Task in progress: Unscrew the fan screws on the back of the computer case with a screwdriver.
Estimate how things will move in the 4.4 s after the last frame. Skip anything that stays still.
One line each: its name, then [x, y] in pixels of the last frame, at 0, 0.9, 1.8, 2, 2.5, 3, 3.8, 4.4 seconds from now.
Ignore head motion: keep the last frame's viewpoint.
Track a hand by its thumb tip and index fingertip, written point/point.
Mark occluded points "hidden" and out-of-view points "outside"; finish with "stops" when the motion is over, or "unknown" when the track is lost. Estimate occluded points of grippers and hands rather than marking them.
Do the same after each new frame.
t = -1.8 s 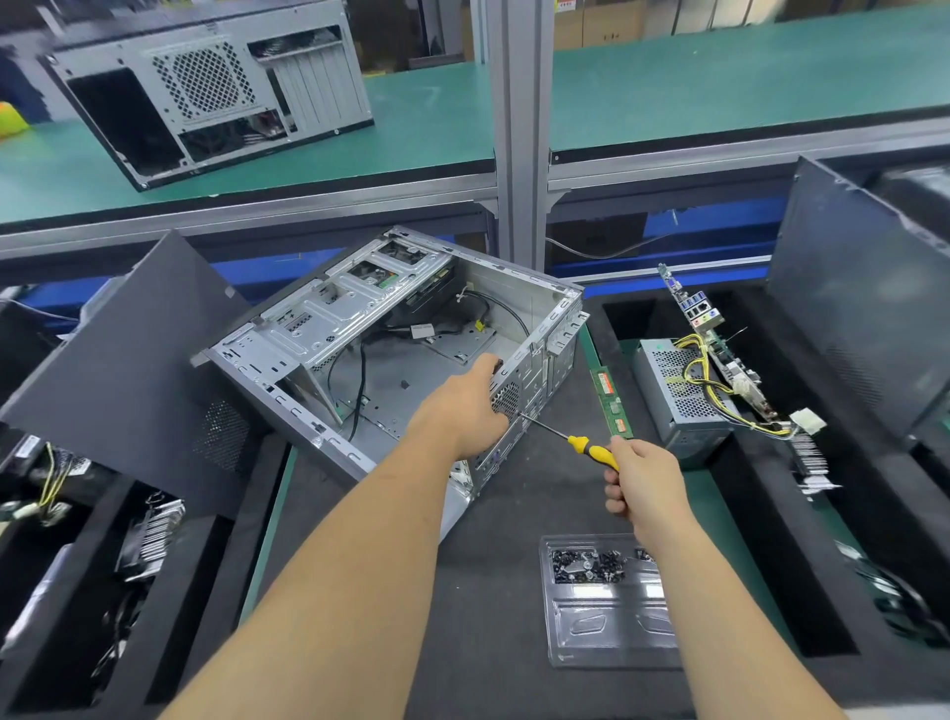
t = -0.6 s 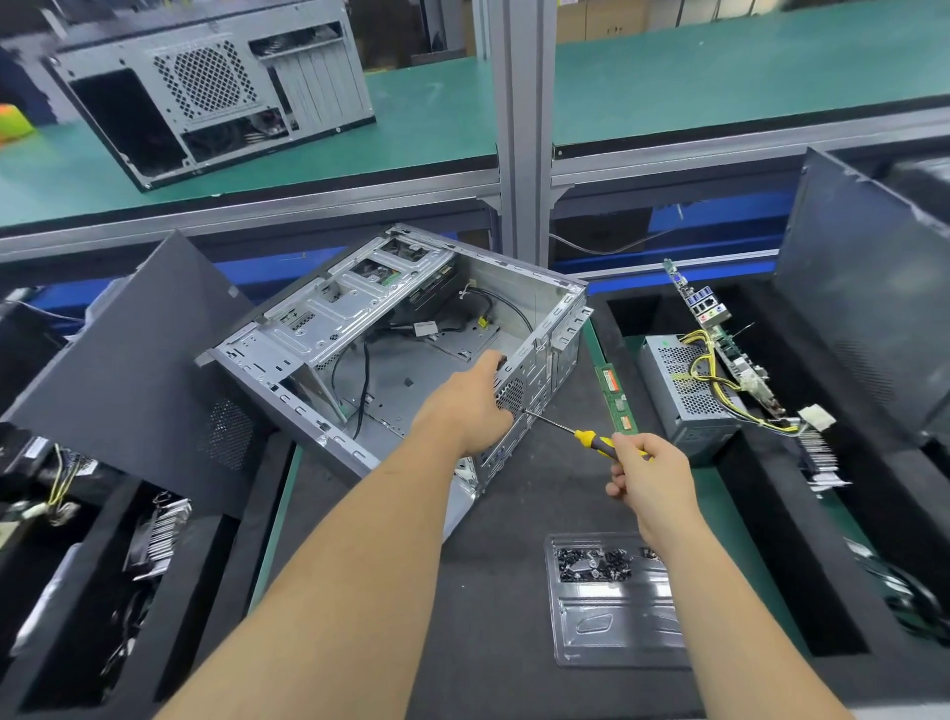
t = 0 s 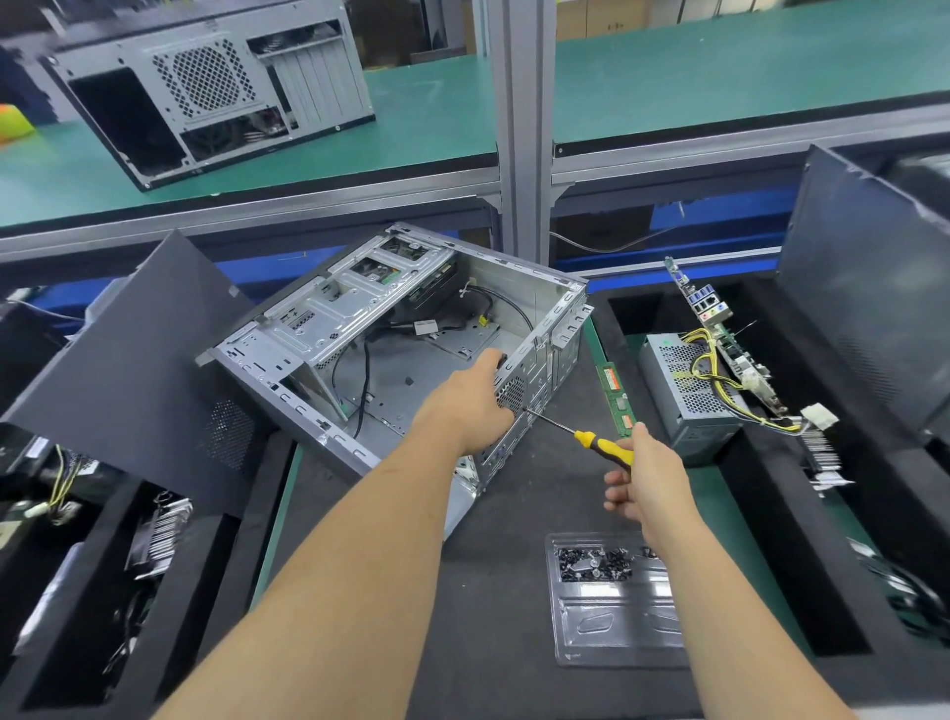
right hand: [634, 428]/[611, 447] [637, 436]/[613, 450] [624, 421]/[614, 428] [627, 438]/[605, 455] [610, 437]/[600, 434] [627, 436]/[609, 450] [633, 423]/[613, 440] [638, 422]/[612, 441]

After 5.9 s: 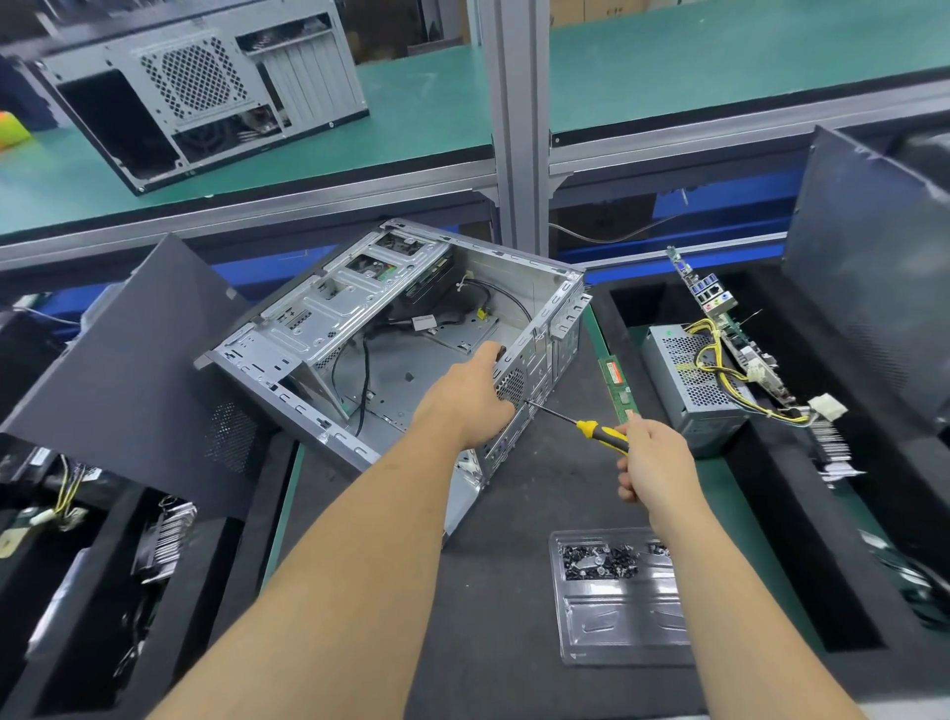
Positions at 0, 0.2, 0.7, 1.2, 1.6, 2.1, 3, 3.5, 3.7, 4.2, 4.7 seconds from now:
left hand: [499, 400]/[500, 353] [500, 399]/[500, 351] [499, 399]/[499, 350] [498, 399]/[500, 352] [500, 397]/[500, 350] [497, 398]/[501, 351] [498, 395]/[500, 350] [502, 393]/[498, 351] [502, 391]/[497, 346] [500, 400]/[491, 361] [537, 446]/[532, 442]
right hand: [637, 419]/[610, 434] [621, 420]/[616, 412] [629, 418]/[609, 433] [625, 408]/[617, 414] [622, 426]/[614, 415] [628, 425]/[610, 442] [615, 418]/[617, 412] [622, 426]/[608, 434] [609, 436]/[611, 414] [617, 422]/[612, 422] [623, 411]/[610, 429]

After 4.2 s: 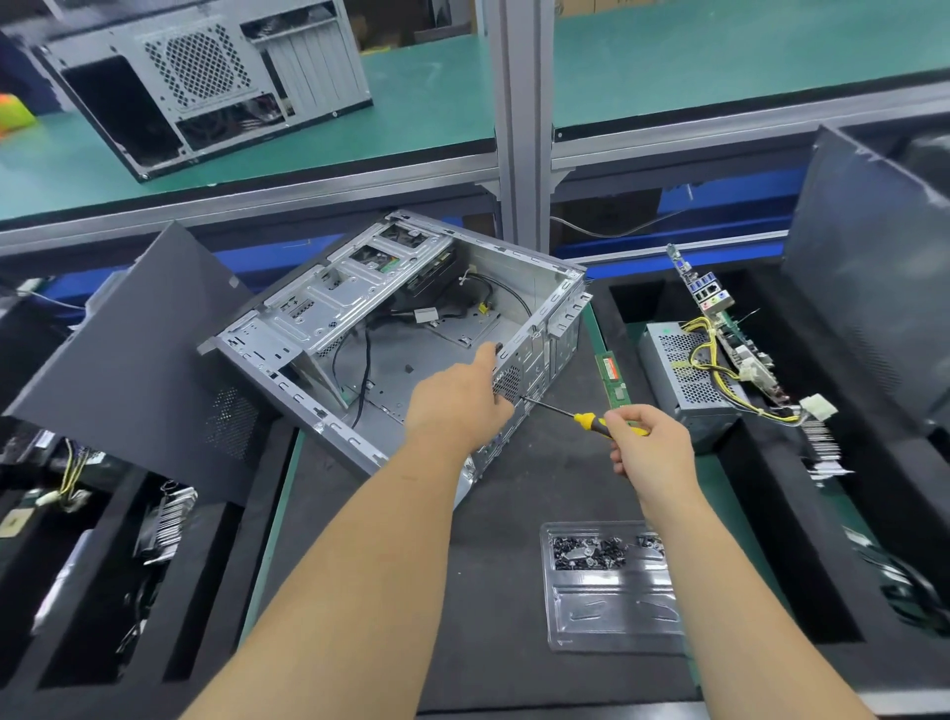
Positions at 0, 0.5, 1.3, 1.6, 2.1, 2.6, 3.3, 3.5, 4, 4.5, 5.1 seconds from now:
yellow and black screwdriver: [586, 420] [584, 423] [582, 430] [585, 423] [625, 432] [628, 456] [580, 427] [573, 412] [567, 403] [559, 406] [552, 404]
left hand: [496, 394]/[488, 355] [531, 440]/[527, 436] [542, 408]/[545, 403] [538, 404]/[544, 397] [541, 443]/[552, 449] [570, 562]/[575, 534] [476, 413]/[471, 378] [483, 393]/[476, 363] [480, 401]/[457, 396] [482, 394]/[459, 392] [483, 394]/[458, 393]
right hand: [610, 418]/[605, 418] [617, 407]/[603, 424] [616, 425]/[602, 441] [605, 422]/[602, 427] [653, 432]/[648, 437] [657, 459]/[649, 467] [610, 431]/[602, 437] [604, 412]/[594, 421] [592, 396]/[593, 414] [586, 399]/[589, 418] [573, 399]/[576, 413]

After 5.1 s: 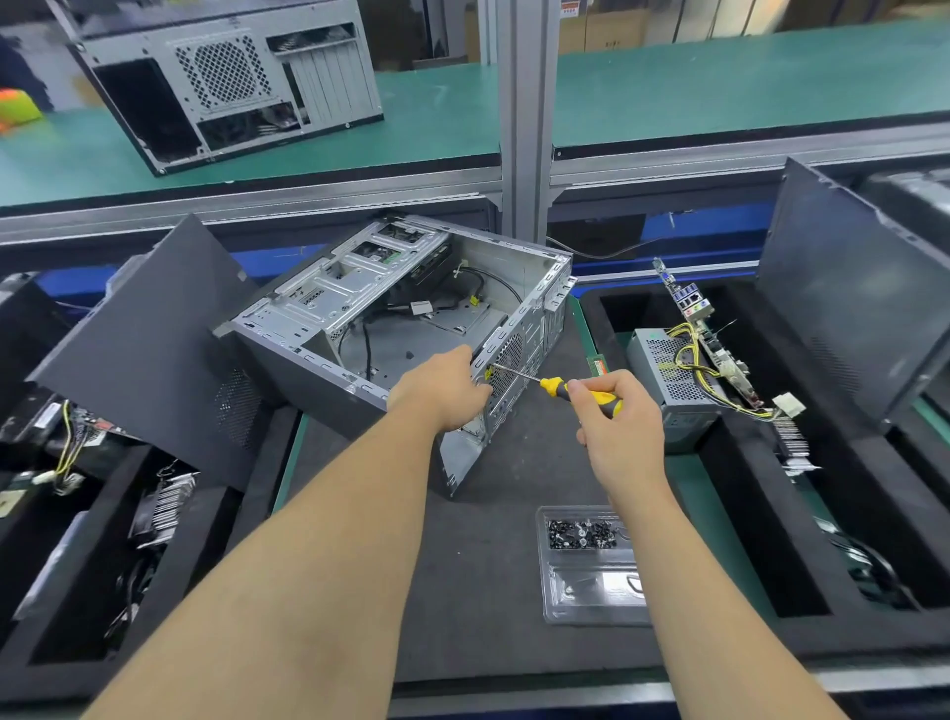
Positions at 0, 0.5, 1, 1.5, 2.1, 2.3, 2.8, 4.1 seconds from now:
yellow and black screwdriver: [554, 386] [556, 391] [556, 387] [556, 400] [549, 413] [550, 415] [552, 413] [552, 394]
right hand: [573, 383]/[575, 394] [582, 385]/[583, 400] [585, 382]/[586, 400] [577, 402]/[572, 413] [564, 423]/[551, 433] [567, 423]/[554, 435] [570, 420]/[560, 437] [593, 386]/[592, 423]

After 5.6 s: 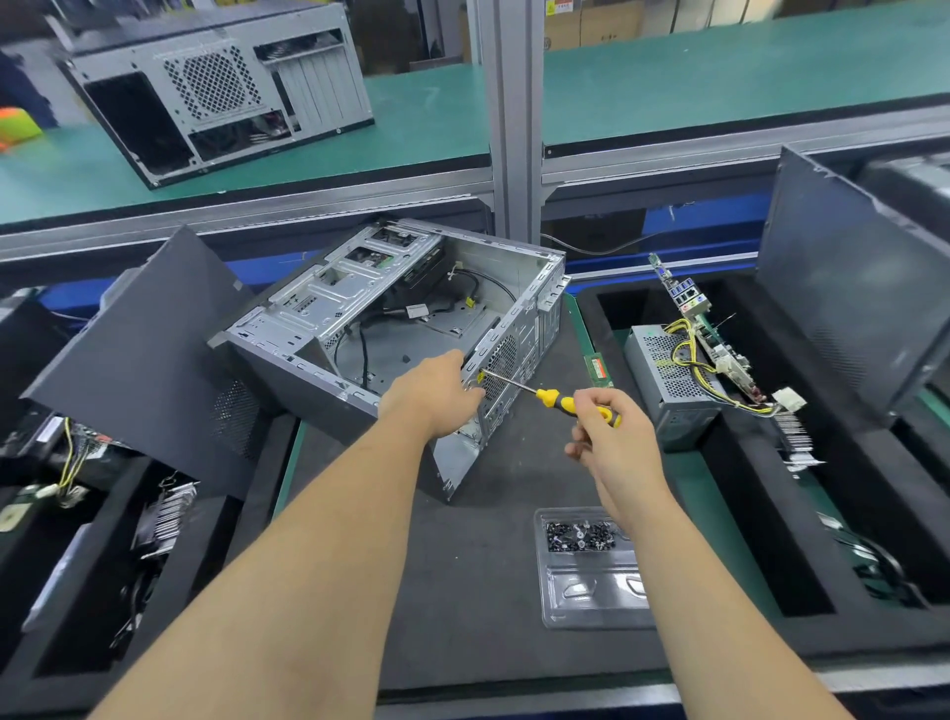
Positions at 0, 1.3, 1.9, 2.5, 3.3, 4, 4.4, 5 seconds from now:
right hand: [581, 392]/[575, 400] [591, 377]/[577, 389] [577, 381]/[571, 387] [592, 379]/[582, 408] [602, 380]/[573, 405] [608, 369]/[591, 398] [588, 378]/[574, 374] [584, 390]/[572, 391]

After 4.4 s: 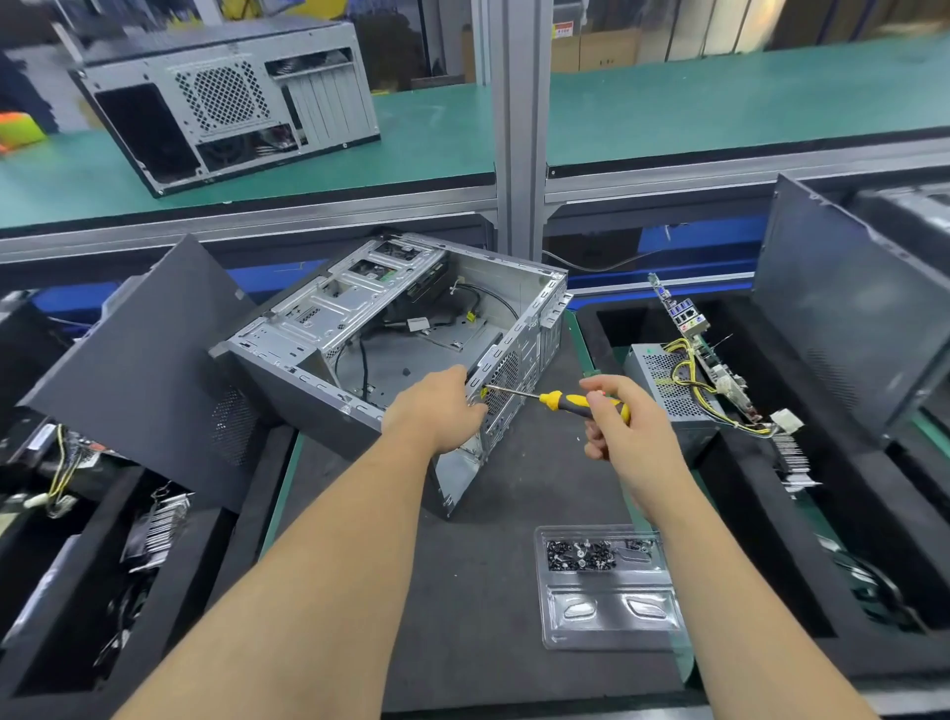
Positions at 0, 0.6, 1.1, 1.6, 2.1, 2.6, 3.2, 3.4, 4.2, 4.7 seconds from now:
right hand: [591, 396]/[578, 391] [588, 407]/[576, 409] [603, 406]/[582, 427] [588, 398]/[586, 407] [588, 392]/[582, 418] [598, 404]/[590, 428] [591, 408]/[587, 414] [591, 410]/[592, 432] [593, 395]/[584, 415] [591, 401]/[582, 406]

